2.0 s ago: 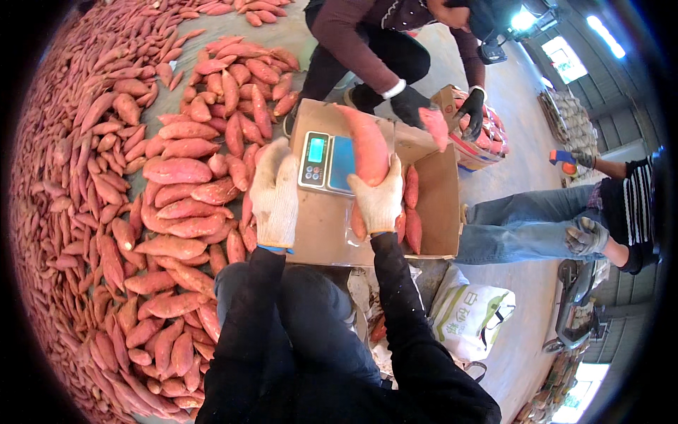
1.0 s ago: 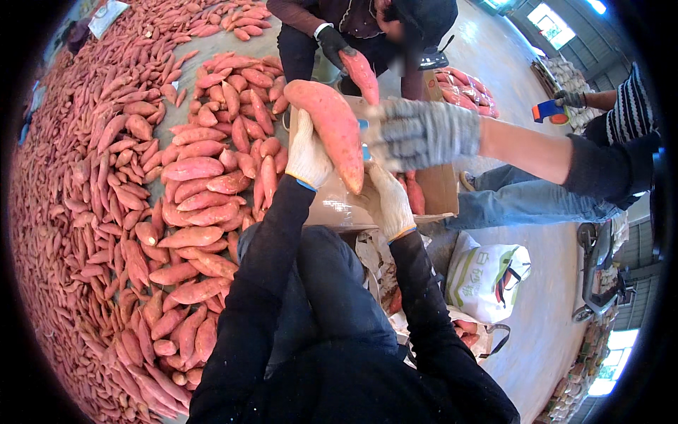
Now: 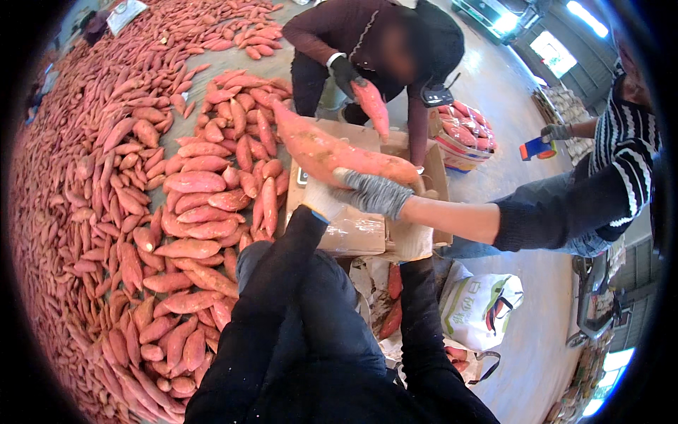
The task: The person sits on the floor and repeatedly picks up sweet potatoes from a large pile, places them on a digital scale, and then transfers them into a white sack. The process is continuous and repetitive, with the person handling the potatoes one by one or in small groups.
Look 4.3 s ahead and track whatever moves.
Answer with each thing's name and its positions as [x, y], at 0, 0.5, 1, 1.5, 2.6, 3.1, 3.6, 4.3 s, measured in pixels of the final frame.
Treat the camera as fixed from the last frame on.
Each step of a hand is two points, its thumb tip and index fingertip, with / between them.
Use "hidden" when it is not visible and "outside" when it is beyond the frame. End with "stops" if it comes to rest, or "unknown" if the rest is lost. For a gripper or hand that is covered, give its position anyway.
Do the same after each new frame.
large curved sweet potato: [334, 155] [317, 135] [315, 141] [327, 160] [344, 156] [339, 154] [337, 153] [424, 193]
left hand: [324, 157]/[340, 145] [310, 155]/[329, 146] [310, 153]/[333, 148] [280, 140]/[312, 130] [278, 142]/[276, 139] [268, 146]/[270, 143] [267, 145]/[268, 143] [243, 145]/[249, 141]
right hand: [416, 200]/[399, 187] [394, 183]/[379, 173] [379, 186]/[375, 182] [367, 209]/[375, 186] [334, 178]/[360, 160] [330, 181]/[357, 158] [323, 175]/[359, 152] [425, 190]/[430, 182]

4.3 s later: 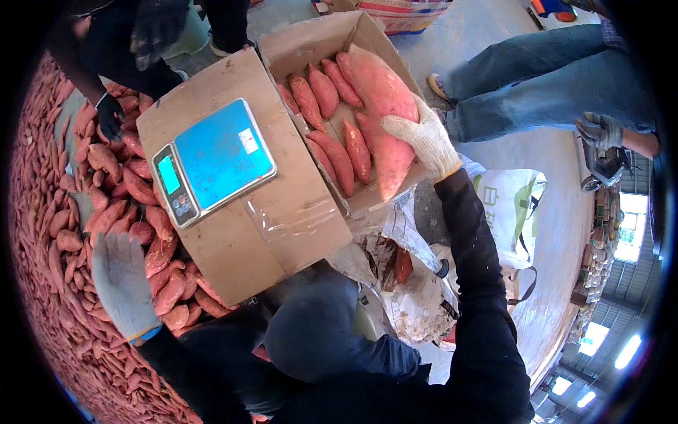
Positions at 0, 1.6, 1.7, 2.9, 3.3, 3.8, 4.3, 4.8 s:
large curved sweet potato: [386, 117] [343, 120] [347, 122] [386, 189] stops
plump scuffed sweet potato: [403, 265] [403, 265] [403, 265] [385, 231] [419, 278] [413, 247] [391, 208] [349, 224]
left hand: [99, 256]/[103, 232] [82, 265]/[87, 250] [80, 257]/[86, 240] unknown
right hand: [387, 121]/[390, 91] [331, 143]/[350, 112] [336, 142]/[355, 112] [376, 235]/[389, 219] [430, 299]/[400, 276] [396, 261]/[398, 254] [390, 252]/[400, 251] [400, 249]/[395, 241]

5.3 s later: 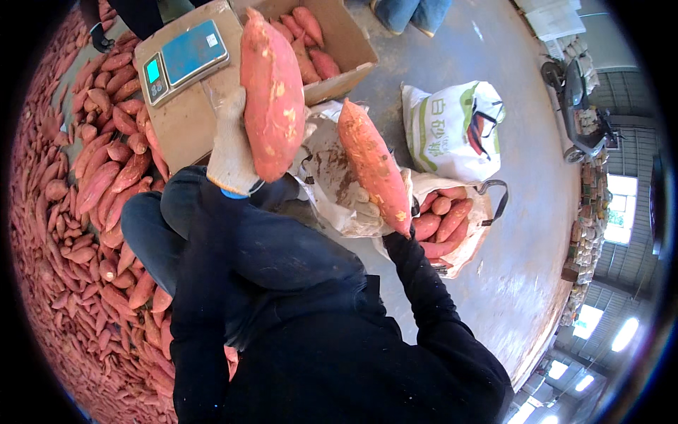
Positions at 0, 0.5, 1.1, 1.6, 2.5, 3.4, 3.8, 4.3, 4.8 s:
plump scuffed sweet potato: [271, 95] [264, 94] [204, 75] [120, 93] [50, 141] [69, 111] [70, 108] [86, 95] [93, 87]
long thick sweet potato: [375, 166] [377, 82] [271, 49] [147, 44] [155, 38] [164, 22] outside [251, 23] hidden
left hand: [239, 105]/[280, 80] [223, 87]/[286, 63] [197, 83]/[220, 54] [97, 113]/[120, 74] [41, 172]/[55, 116] [51, 136]/[74, 94] [54, 127]/[70, 93] [68, 110]/[82, 84] [73, 122]/[91, 84]
right hand: [410, 180]/[376, 169] [401, 106]/[389, 72] [389, 27]/[371, 15] [184, 53]/[209, 21] [179, 59]/[201, 28] [178, 54]/[200, 21] [285, 21]/[312, 6] [247, 52]/[264, 32] [266, 11]/[273, 10]

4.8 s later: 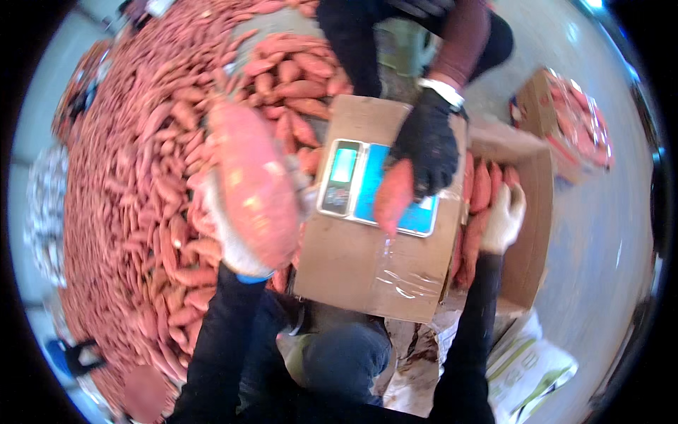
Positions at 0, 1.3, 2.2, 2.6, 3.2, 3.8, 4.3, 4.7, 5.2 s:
plump scuffed sweet potato: [254, 182] [288, 179] [399, 164] [399, 164] [386, 150] [501, 242] [494, 263] stops
dirt-stained white sack: [415, 360] [415, 360] [415, 360] [415, 360] [415, 360] [415, 360] [415, 360] [428, 366] [449, 413]
left hand: [212, 180]/[257, 151] [221, 147]/[250, 132] [210, 176]/[225, 147] [216, 167]/[233, 143] [236, 160]/[250, 144] [199, 171]/[211, 153] [195, 155]/[209, 144] [224, 158]/[237, 141] [439, 363]/[440, 352]
right hand: [496, 187]/[500, 183] [265, 217]/[305, 166] [380, 195]/[422, 161] [377, 192]/[429, 162] [379, 173]/[420, 145] [497, 241]/[520, 235] [505, 256]/[522, 244] [478, 389]/[481, 387] [486, 417]/[506, 401]

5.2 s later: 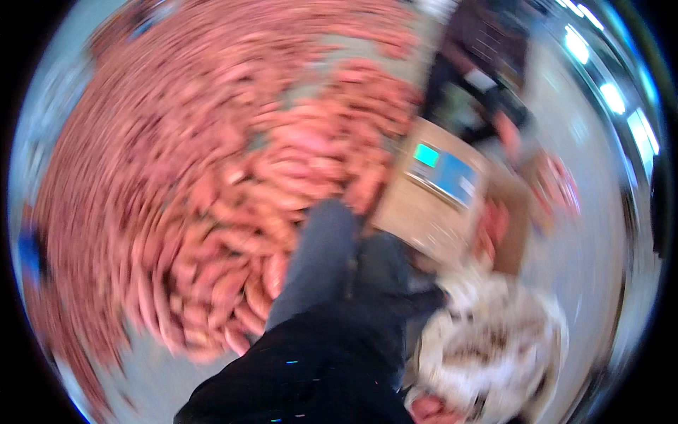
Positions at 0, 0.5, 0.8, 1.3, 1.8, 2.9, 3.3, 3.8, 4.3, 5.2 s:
dirt-stained white sack: [489, 344] [510, 265] [245, 230] hidden hidden hidden hidden hidden hidden hidden
slender spotted sweet potato: hidden hidden hidden hidden hidden [469, 381] [486, 322] [456, 166] [429, 139] [422, 139]
tapered orange-red sweet potato: hidden hidden hidden [469, 413] [469, 413] [462, 413] [450, 422] [512, 333] [477, 183] [474, 179]
left hand: [483, 304]/[482, 297] [495, 334]/[500, 311] [187, 281]/[214, 282] [203, 282]/[208, 281] [228, 219]/[227, 215] [477, 383]/[471, 380] [493, 312]/[487, 325] [455, 154]/[461, 163] [424, 125]/[432, 135] [420, 124]/[425, 133]
right hand: [518, 344]/[530, 328] [395, 307]/[389, 285] [252, 304]/[238, 279] [310, 299]/[312, 280] [454, 362]/[468, 359] [457, 417]/[462, 423] [450, 416]/[448, 414] [511, 342]/[518, 329] [467, 188]/[491, 190] [466, 184]/[492, 180]

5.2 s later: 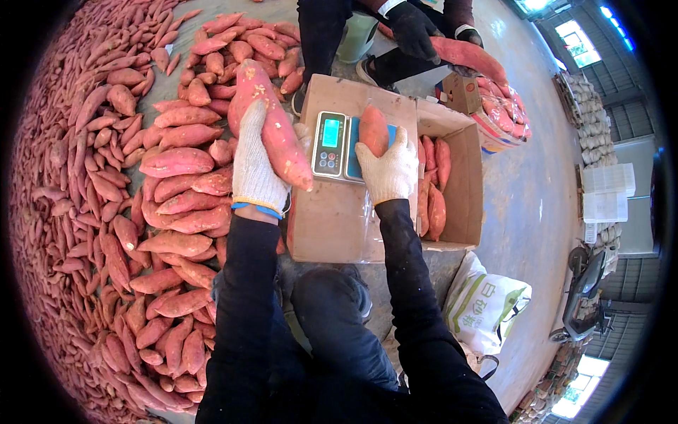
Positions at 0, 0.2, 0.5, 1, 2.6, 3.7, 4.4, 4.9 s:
slender spotted sweet potato: [271, 125] [273, 125] [275, 123] [277, 124] [277, 123] [306, 126] [389, 132] [377, 134]
tapered orange-red sweet potato: [373, 131] [373, 130] [373, 130] [392, 134] [353, 120] [387, 196] hidden hidden
left hand: [257, 108]/[276, 108] [257, 105]/[277, 109] [255, 108]/[279, 107] [258, 106]/[276, 106] [262, 105]/[289, 114] [290, 105]/[315, 120] [358, 136]/[375, 130] [305, 118]/[303, 112]
right hand: [364, 148]/[402, 129] [362, 147]/[400, 129] [359, 145]/[392, 130] [377, 146]/[410, 133] [353, 144]/[380, 123] [397, 206]/[400, 206] [373, 163]/[403, 137] [364, 154]/[395, 143]

